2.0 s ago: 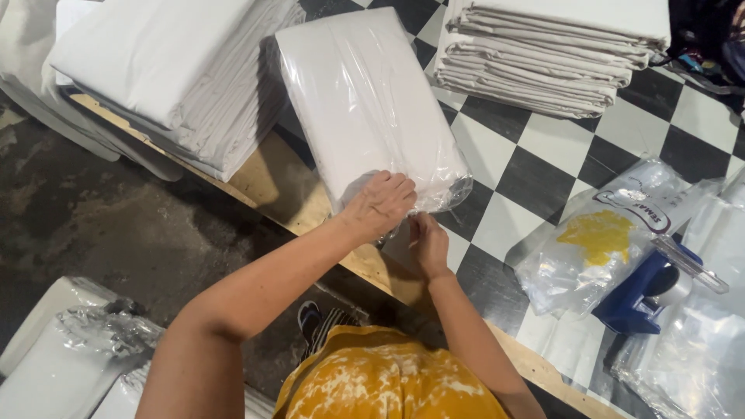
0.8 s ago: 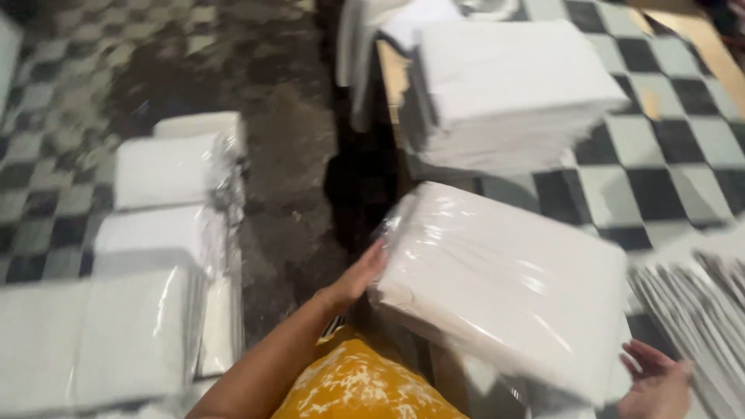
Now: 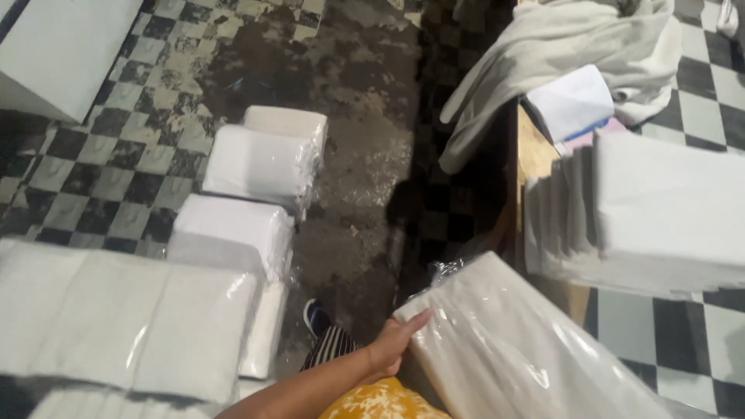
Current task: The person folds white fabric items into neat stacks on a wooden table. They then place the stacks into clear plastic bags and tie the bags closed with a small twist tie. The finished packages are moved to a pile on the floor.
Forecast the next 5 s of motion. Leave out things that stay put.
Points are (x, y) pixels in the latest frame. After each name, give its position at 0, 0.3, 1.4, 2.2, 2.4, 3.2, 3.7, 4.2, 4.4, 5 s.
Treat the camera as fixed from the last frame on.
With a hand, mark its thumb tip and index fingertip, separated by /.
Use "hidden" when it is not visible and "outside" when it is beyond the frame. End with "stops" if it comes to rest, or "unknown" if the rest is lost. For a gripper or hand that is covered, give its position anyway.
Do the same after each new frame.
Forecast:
plastic-wrapped package of white fabric: (521, 355) (472, 310) (352, 131) (303, 95) (303, 95) (303, 95) hidden hidden hidden hidden
stack of folded white fabric: (652, 215) (652, 215) (652, 215) (652, 215) (652, 215) (652, 215) (629, 184) (605, 196) (601, 243) (660, 276)
left hand: (429, 312)/(432, 312) (375, 264)/(380, 271) (275, 93)/(274, 101) (249, 49)/(215, 27) (301, 73)/(277, 54) (461, 128)/(465, 131) (557, 122)/(557, 139) (599, 145)/(595, 161) (607, 181)/(607, 196) (645, 251)/(691, 259)
right hand: (603, 337)/(575, 320) (568, 269)/(543, 259) (398, 63)/(384, 70) (355, 23)/(347, 42) (363, 25)/(362, 47) (456, 219)/(452, 221) (602, 277)/(596, 274) (717, 232)/(716, 228) (715, 273)/(698, 266) (659, 284)/(730, 306)

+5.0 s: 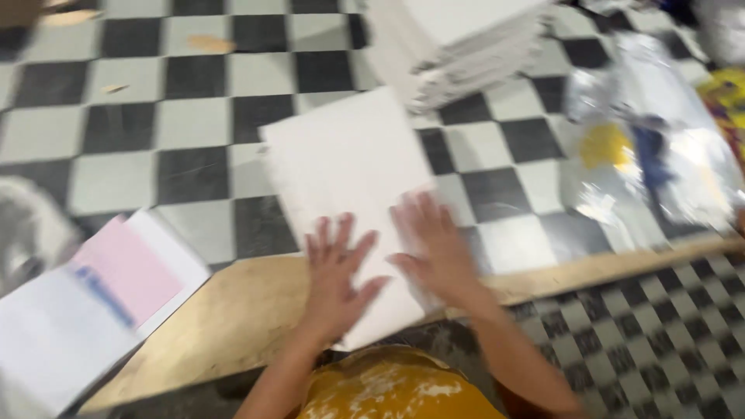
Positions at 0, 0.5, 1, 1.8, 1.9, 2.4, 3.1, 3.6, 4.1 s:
stack of folded white fabric: (355, 209) (382, 214) (442, 204) stops
pack of plastic bags with yellow label: (603, 151) (603, 151) (620, 129) (636, 124) (634, 125) (614, 122) (583, 115) (609, 137) (606, 121)
clear plastic bag: hidden hidden hidden hidden (641, 204) (646, 197) (686, 215) (694, 250) (635, 245)
left hand: (382, 279)/(371, 233) (414, 300)/(392, 245) (616, 271)/(613, 245) (608, 208)/(619, 196) (605, 205)/(616, 194) (587, 194)/(596, 177) (547, 162)/(548, 159) (605, 213)/(592, 187) (599, 206)/(614, 187)
right hand: (403, 248)/(412, 199) (578, 221)/(575, 216) (610, 198)/(610, 196) (644, 203)/(643, 205) (658, 199)/(649, 210) (663, 216)/(662, 220) outside (617, 214)/(628, 192) (603, 205)/(604, 191)

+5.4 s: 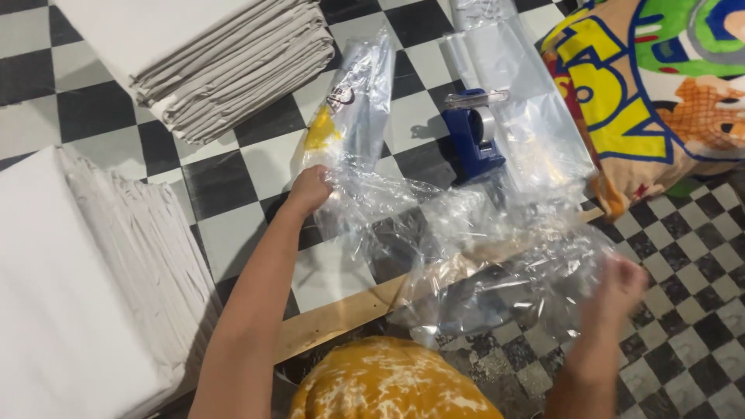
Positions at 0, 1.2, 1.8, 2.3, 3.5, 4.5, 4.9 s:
pack of plastic bags with yellow label: (347, 122) (350, 138) stops
clear plastic bag: (506, 274) (627, 284) (529, 251) (388, 292) outside outside outside
crumpled clear plastic bag: (367, 209) (328, 77) (386, 96) stops
left hand: (331, 186)/(329, 173) (319, 90)/(298, 78) (405, 186)/(397, 178) (329, 299)/(348, 282) outside outside outside
right hand: (609, 257)/(620, 258) (697, 352)/(698, 346) (486, 264)/(488, 240) (416, 234)/(429, 210) (273, 348)/(274, 342) (268, 339)/(270, 330) outside

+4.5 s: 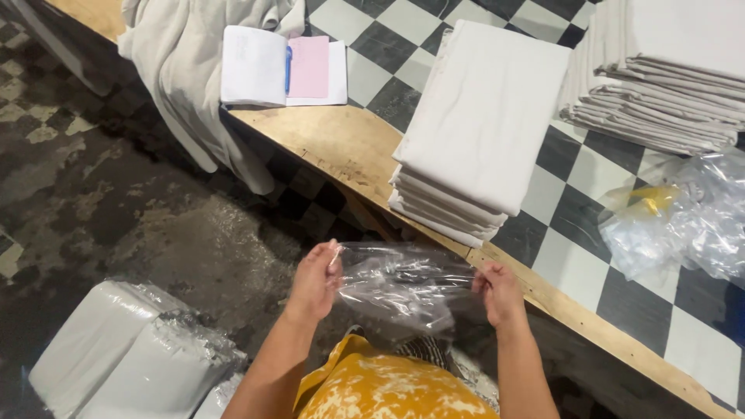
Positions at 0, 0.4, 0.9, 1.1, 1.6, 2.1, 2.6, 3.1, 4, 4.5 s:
clear plastic bag: (402, 285) (389, 287) (376, 270) (359, 242) (387, 72) outside outside (481, 8) (473, 9) (484, 24)
left hand: (334, 247)/(337, 255) (359, 271)/(358, 250) (302, 254)/(310, 252) (293, 209)/(286, 202) (281, 18)/(304, 5) unknown
right hand: (484, 262)/(487, 259) (418, 262)/(415, 262) (463, 278)/(448, 253) (456, 278)/(451, 251) (538, 15)/(522, 5) outside (527, 88)/(526, 90) (513, 130)/(507, 128) (539, 79)/(532, 84) (554, 68)/(549, 75)

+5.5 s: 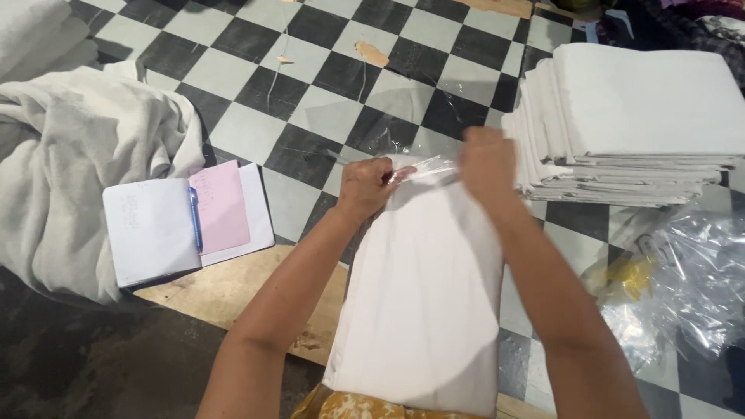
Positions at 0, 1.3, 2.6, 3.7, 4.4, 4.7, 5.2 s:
stack of folded white fabric: (421, 291) (421, 291) (421, 291) (424, 283) (438, 211) stops
clear plastic bag: (425, 145) (441, 201) (421, 253) (426, 267) (437, 214) (442, 224) (438, 227)
left hand: (409, 174)/(385, 179) (368, 237)/(377, 228) (330, 304)/(329, 280) (322, 368)/(335, 369) (359, 366)/(369, 360) (399, 345)/(374, 276) (429, 320)/(447, 300)
right hand: (463, 153)/(471, 136) (456, 266)/(445, 262) (492, 334)/(493, 317) (476, 392)/(460, 393) (464, 323)/(499, 298) (441, 308)/(447, 297) (440, 321)/(483, 293)

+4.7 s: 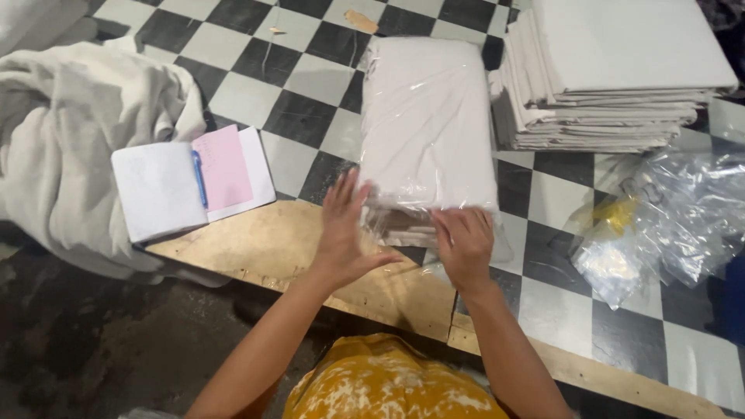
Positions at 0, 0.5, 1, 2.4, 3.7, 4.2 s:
stack of folded white fabric: (427, 134) (425, 137) (414, 150) (406, 134) (404, 140) (398, 137)
clear plastic bag: (427, 140) (425, 146) (417, 160) (414, 139) (409, 144) (405, 144)
left hand: (394, 254)/(366, 187) (421, 233)/(437, 212) (495, 266)/(499, 256) (484, 183)/(483, 210) (471, 247)/(463, 248) (468, 241)/(461, 243)
right hand: (432, 222)/(437, 207) (434, 242)/(472, 208) (496, 280)/(525, 235) (492, 271)/(497, 274) (475, 260)/(474, 262) (490, 253)/(494, 251)

